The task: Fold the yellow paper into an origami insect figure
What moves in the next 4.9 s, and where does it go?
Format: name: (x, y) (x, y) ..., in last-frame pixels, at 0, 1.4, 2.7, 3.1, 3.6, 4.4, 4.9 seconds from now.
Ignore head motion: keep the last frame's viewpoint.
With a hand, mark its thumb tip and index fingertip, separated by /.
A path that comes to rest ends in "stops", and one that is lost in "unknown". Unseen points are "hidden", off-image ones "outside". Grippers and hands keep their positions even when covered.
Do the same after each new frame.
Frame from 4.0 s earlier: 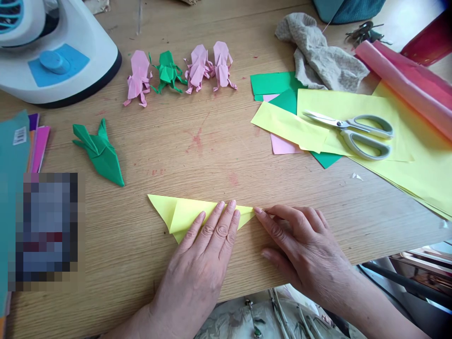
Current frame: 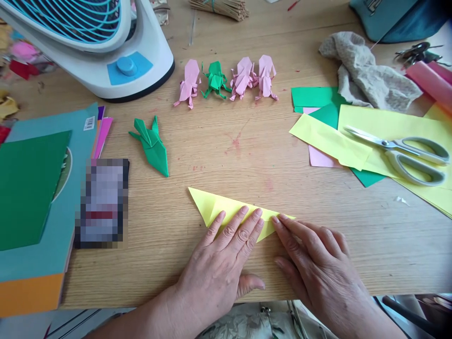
folded yellow paper: (230, 211) (232, 212) (231, 212) (230, 212) (230, 211) (232, 224) (237, 224)
left hand: (266, 282)/(262, 224) (264, 277)/(261, 222) (266, 274)/(261, 221) (267, 274)/(260, 220) (266, 274)/(255, 217) (239, 273)/(218, 220) (234, 268)/(218, 220)
right hand: (280, 252)/(275, 222) (280, 254)/(276, 221) (270, 253)/(272, 218) (259, 258)/(257, 221) (259, 258)/(258, 224) (252, 256)/(246, 223) (274, 255)/(282, 215)

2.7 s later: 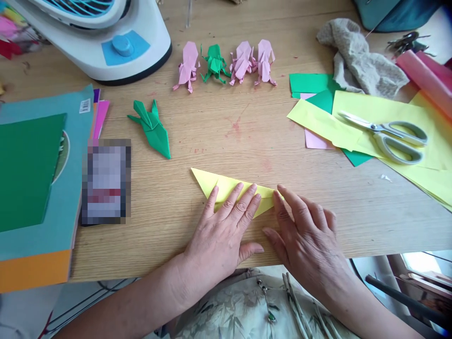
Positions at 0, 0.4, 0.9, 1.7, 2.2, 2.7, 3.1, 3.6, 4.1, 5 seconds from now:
folded yellow paper: (232, 191) (231, 191) (230, 190) (232, 201) (238, 201) (233, 196) (239, 200) (237, 200) (244, 205) (234, 215)
left hand: (264, 245)/(260, 198) (266, 243)/(258, 197) (264, 243)/(254, 195) (240, 244)/(219, 198) (235, 240)/(219, 198) (306, 263)/(290, 195) (245, 203)/(226, 165) (222, 184)/(204, 154) (243, 193)/(247, 176) (236, 195)/(228, 193)
right hand: (268, 226)/(269, 194) (257, 231)/(256, 197) (258, 230)/(256, 200) (252, 229)/(246, 199) (271, 228)/(279, 191) (272, 228)/(277, 193) (270, 227)/(279, 192) (268, 225)/(278, 192) (274, 213)/(275, 197) (267, 209)/(268, 206)

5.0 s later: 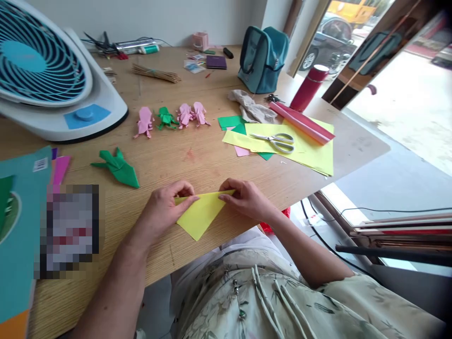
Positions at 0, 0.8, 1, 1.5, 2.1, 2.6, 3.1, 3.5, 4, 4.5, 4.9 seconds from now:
folded yellow paper: (201, 211) (183, 162) (182, 160) (182, 163) (186, 162) (183, 163) (187, 159) (188, 157) (196, 168) (198, 159) (195, 159)
left hand: (198, 196)/(193, 198) (172, 160)/(171, 158) (171, 162)/(170, 159) (174, 162)/(170, 165) (165, 160)/(163, 158) (163, 166)/(170, 155) (173, 164)/(174, 164) (176, 166)/(177, 170) (186, 173)/(184, 179) (181, 171)/(179, 179) (176, 167)/(171, 175)
right hand: (220, 197)/(222, 197) (192, 163)/(188, 170) (194, 165)/(186, 173) (201, 153)/(185, 168) (193, 167)/(191, 157) (192, 169)/(190, 152) (208, 148)/(198, 142) (212, 146)/(202, 146) (195, 166)/(197, 160) (201, 156)/(203, 151) (203, 151)/(208, 144)

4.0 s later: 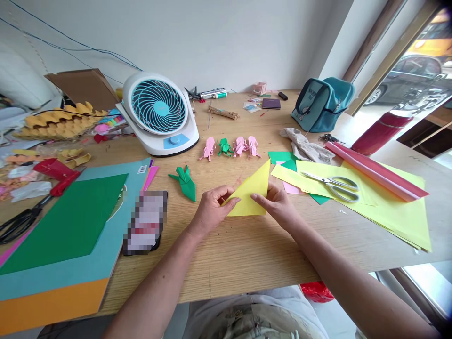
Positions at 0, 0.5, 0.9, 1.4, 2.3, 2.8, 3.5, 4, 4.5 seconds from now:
folded yellow paper: (249, 196) (252, 188) (250, 188) (252, 190) (244, 206) (244, 199) (245, 204) (244, 205) (237, 213)
left hand: (239, 198)/(235, 204) (235, 196)/(230, 201) (232, 192)/(225, 197) (232, 191)/(226, 190) (241, 200)/(235, 199) (238, 198)/(234, 195) (236, 199)/(240, 197) (237, 200)/(238, 198) (241, 200)/(237, 200)
right hand: (251, 196)/(251, 189) (258, 188)/(258, 182) (260, 184)/(264, 176) (262, 182)/(264, 178) (246, 201)/(246, 192) (249, 196)/(250, 193) (249, 196)/(253, 195) (250, 196)/(251, 196) (249, 204)/(235, 199)

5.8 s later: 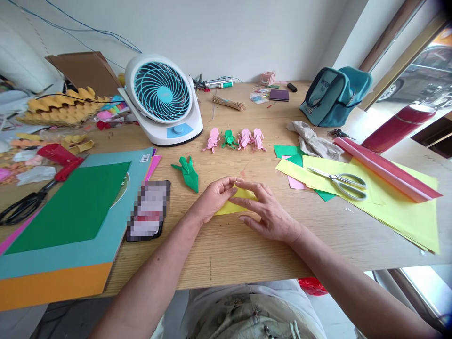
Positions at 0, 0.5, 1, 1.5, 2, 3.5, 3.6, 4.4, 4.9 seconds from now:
folded yellow paper: (237, 201) (244, 202) (245, 198) (249, 183) (249, 182) (258, 192) (258, 192) (259, 195) (260, 196)
left hand: (244, 188)/(245, 184) (246, 193)/(246, 180) (241, 185)/(239, 174) (239, 182)/(235, 177) (238, 181)/(234, 178) (244, 189)/(254, 186) (243, 189)/(255, 185) (244, 195)/(259, 187) (245, 199)/(262, 187)
right hand: (241, 217)/(230, 202) (248, 194)/(248, 195) (251, 189)/(252, 192) (261, 180)/(260, 182) (260, 183)/(262, 181) (261, 190)/(261, 190) stops

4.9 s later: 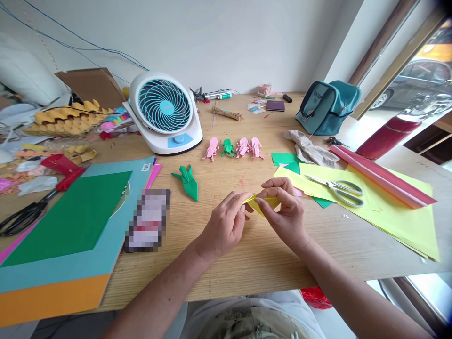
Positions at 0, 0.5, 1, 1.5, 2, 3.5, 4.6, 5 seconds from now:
left hand: (244, 208)/(260, 195) (246, 205)/(257, 197) (246, 207)/(257, 197) (241, 201)/(255, 192) (245, 203)/(258, 191) (251, 204)/(249, 206) (247, 202)/(247, 209) (243, 200)/(243, 205)
right hand: (258, 199)/(259, 199) (257, 200)/(258, 201) (256, 200)/(258, 201) (257, 205)/(260, 193) (255, 202)/(254, 202) (251, 209)/(255, 212) (250, 210)/(254, 211) (254, 206)/(258, 211)

